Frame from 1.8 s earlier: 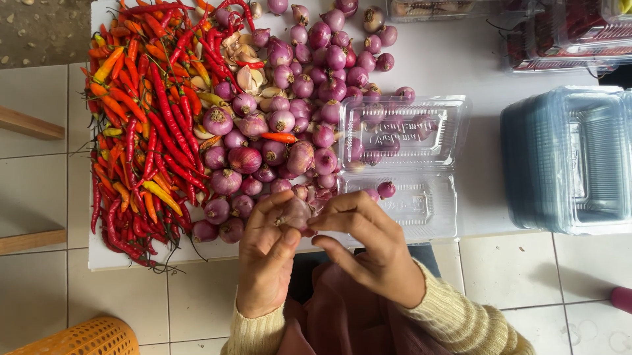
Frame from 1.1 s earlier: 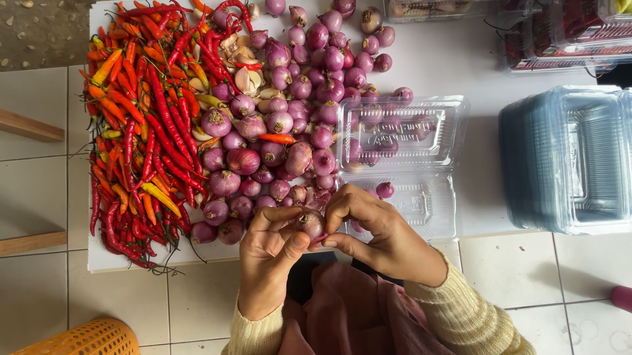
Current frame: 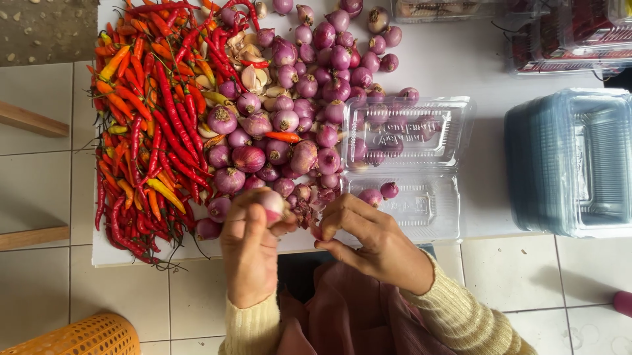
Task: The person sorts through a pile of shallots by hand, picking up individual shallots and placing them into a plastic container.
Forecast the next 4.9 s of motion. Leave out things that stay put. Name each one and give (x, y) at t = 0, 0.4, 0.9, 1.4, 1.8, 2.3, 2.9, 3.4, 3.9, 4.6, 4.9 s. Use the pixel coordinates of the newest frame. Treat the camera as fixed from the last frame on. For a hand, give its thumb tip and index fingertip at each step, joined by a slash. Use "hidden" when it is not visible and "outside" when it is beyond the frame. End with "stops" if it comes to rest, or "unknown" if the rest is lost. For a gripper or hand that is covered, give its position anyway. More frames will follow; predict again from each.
pale purple shallot with root end: (270, 206) (287, 211) (297, 210) (294, 213) (273, 206) (296, 209) (302, 210) (301, 211) (284, 205) (313, 209) (315, 216)
left hand: (261, 211)/(268, 194) (280, 214)/(279, 204) (298, 219)/(292, 197) (281, 215)/(284, 196) (252, 210)/(266, 188) (295, 224)/(293, 188) (298, 226)/(302, 191) (299, 229)/(296, 191) (295, 220)/(267, 190) (313, 231)/(299, 197) (314, 238)/(305, 203)
right hand: (319, 242)/(325, 234) (313, 220)/(307, 190) (311, 230)/(315, 220) (322, 230)/(320, 227) (330, 215)/(323, 213) (316, 217)/(316, 208) (328, 214)/(322, 210) (322, 220)/(322, 216) (335, 210)/(326, 195) (333, 219)/(336, 212) (337, 221)/(339, 224)

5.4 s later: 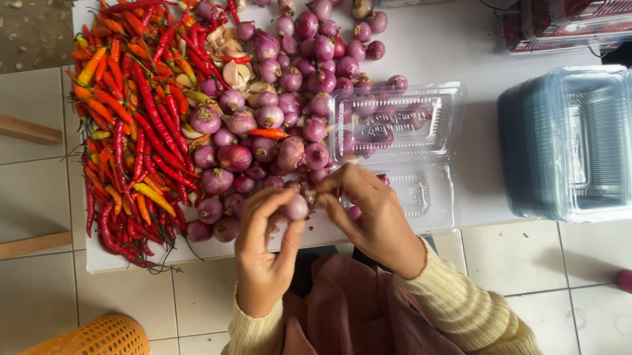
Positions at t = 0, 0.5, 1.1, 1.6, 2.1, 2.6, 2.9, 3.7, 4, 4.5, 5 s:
pale purple shallot with root end: (294, 206) (275, 204) (285, 204) (299, 211) (309, 214) (316, 217) (317, 219) (308, 214) stops
left hand: (297, 221)/(288, 194) (283, 217)/(255, 193) (291, 215)/(269, 193) (302, 217)/(290, 201) (314, 224)/(301, 206) (325, 236)/(314, 201) (322, 238)/(311, 198) (318, 229)/(301, 197) stops
right hand: (325, 197)/(325, 194) (313, 197)/(316, 196) (319, 198)/(318, 193) (319, 208)/(314, 201) (330, 206)/(325, 208) (336, 209)/(334, 213) (336, 212)/(338, 221) (327, 216)/(331, 217) (323, 223)/(328, 214) (324, 221)/(330, 219) (330, 221)/(332, 214)

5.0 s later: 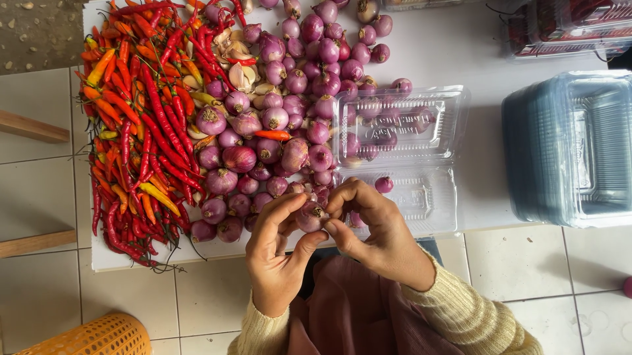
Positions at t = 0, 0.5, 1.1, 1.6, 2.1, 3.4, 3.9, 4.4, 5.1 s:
pale purple shallot with root end: (310, 217) (312, 217) (301, 212) (308, 216) (297, 206) (271, 208) (291, 210) (382, 213) (387, 215)
left hand: (319, 232)/(300, 198) (320, 224)/(300, 206) (310, 216)/(288, 202) (313, 221)/(301, 207) (302, 210)/(286, 197) (276, 224)/(257, 193) (295, 225)/(279, 195) (390, 231)/(375, 201) (374, 223)/(367, 203)
right hand: (330, 222)/(332, 215) (332, 218)/(336, 221) (320, 215)/(319, 202) (328, 212)/(330, 215) (337, 222)/(339, 227) (313, 222)/(305, 210) (330, 217)/(317, 200) (400, 229)/(388, 200) (381, 225)/(383, 209)

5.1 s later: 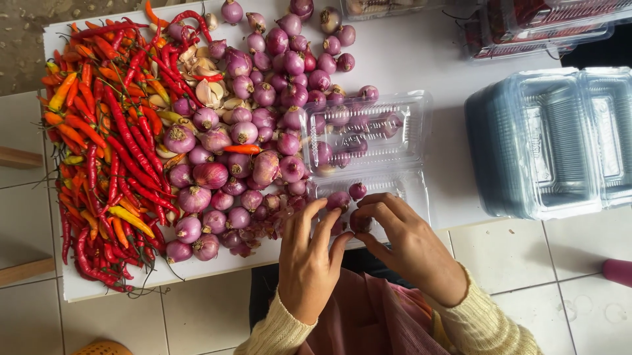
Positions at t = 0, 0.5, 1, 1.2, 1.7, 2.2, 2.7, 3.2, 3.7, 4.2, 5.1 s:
round glossy purple shallot: (293, 63) (293, 63) (293, 63) (293, 63) (293, 63) (295, 53) (368, 180) (382, 200) (376, 199) (371, 201) (370, 199)
left hand: (347, 231)/(338, 212) (344, 233)/(336, 211) (345, 234)/(337, 214) (344, 234)/(337, 220) (336, 235)/(330, 225) (327, 238)/(322, 226) (336, 233)/(332, 222) (365, 232)/(365, 216) (374, 229)/(371, 219) (357, 227)/(358, 224) (366, 240)/(365, 232)
right hand: (354, 232)/(355, 216) (355, 237)/(349, 218) (366, 227)/(349, 219) (367, 221)/(351, 217) (306, 69)/(307, 67) (291, 64)/(297, 57) (382, 198)/(363, 164) (390, 213)/(383, 188) (388, 207)/(381, 187) (379, 212)/(375, 187) (383, 229)/(375, 225)

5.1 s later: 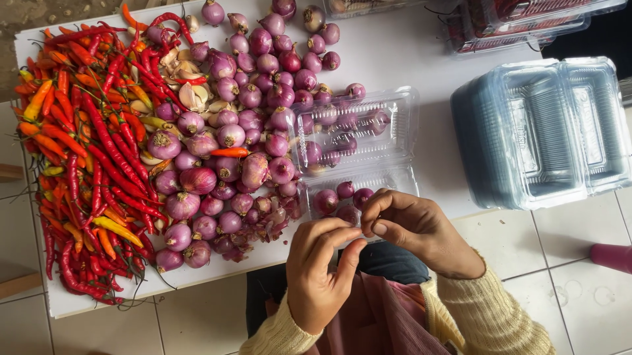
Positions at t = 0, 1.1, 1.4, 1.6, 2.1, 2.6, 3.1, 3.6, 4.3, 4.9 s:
left hand: (359, 239)/(358, 231) (353, 242)/(349, 241) (359, 245)/(341, 239) (358, 244)/(338, 236) (351, 240)/(333, 228) (347, 246)/(336, 232) (347, 245)/(329, 232) (347, 246)/(335, 241) (314, 244)/(304, 236) (232, 228)/(230, 221)
right hand: (376, 227)/(367, 223) (370, 234)/(364, 225) (367, 234)/(362, 218) (367, 235)/(361, 214) (358, 232)/(363, 206) (355, 237)/(351, 213) (358, 236)/(355, 212) (354, 240)/(353, 212) (342, 229)/(339, 211) (306, 29)/(296, 25)

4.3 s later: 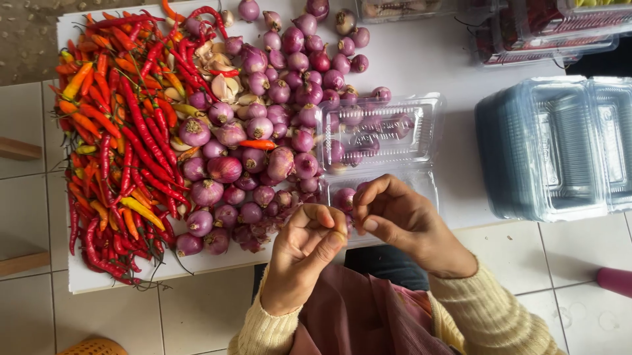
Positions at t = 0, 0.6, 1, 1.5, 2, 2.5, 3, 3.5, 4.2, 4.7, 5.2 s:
dark red shallot: (320, 61) (320, 61) (321, 61) (328, 70) (407, 190) (397, 221) (396, 215) (386, 210) (384, 217) stops
left hand: (338, 236)/(328, 228) (259, 214)/(258, 208) (249, 216)/(242, 211) (268, 213)/(258, 219) (353, 224)/(351, 213) (377, 225)/(366, 216) (372, 220)/(367, 219) (371, 221)/(365, 219) (363, 222)/(358, 211) (354, 231)/(349, 218) (344, 228)/(340, 216)
right hand: (368, 223)/(366, 205) (340, 30)/(331, 25) (328, 53)/(335, 53) (342, 57)/(339, 53) (409, 185)/(406, 184) (402, 221)/(401, 223) (401, 227)/(405, 218) (386, 224)/(390, 216) (398, 190)/(394, 172) (315, 17)/(305, 20) (307, 28)/(289, 29)

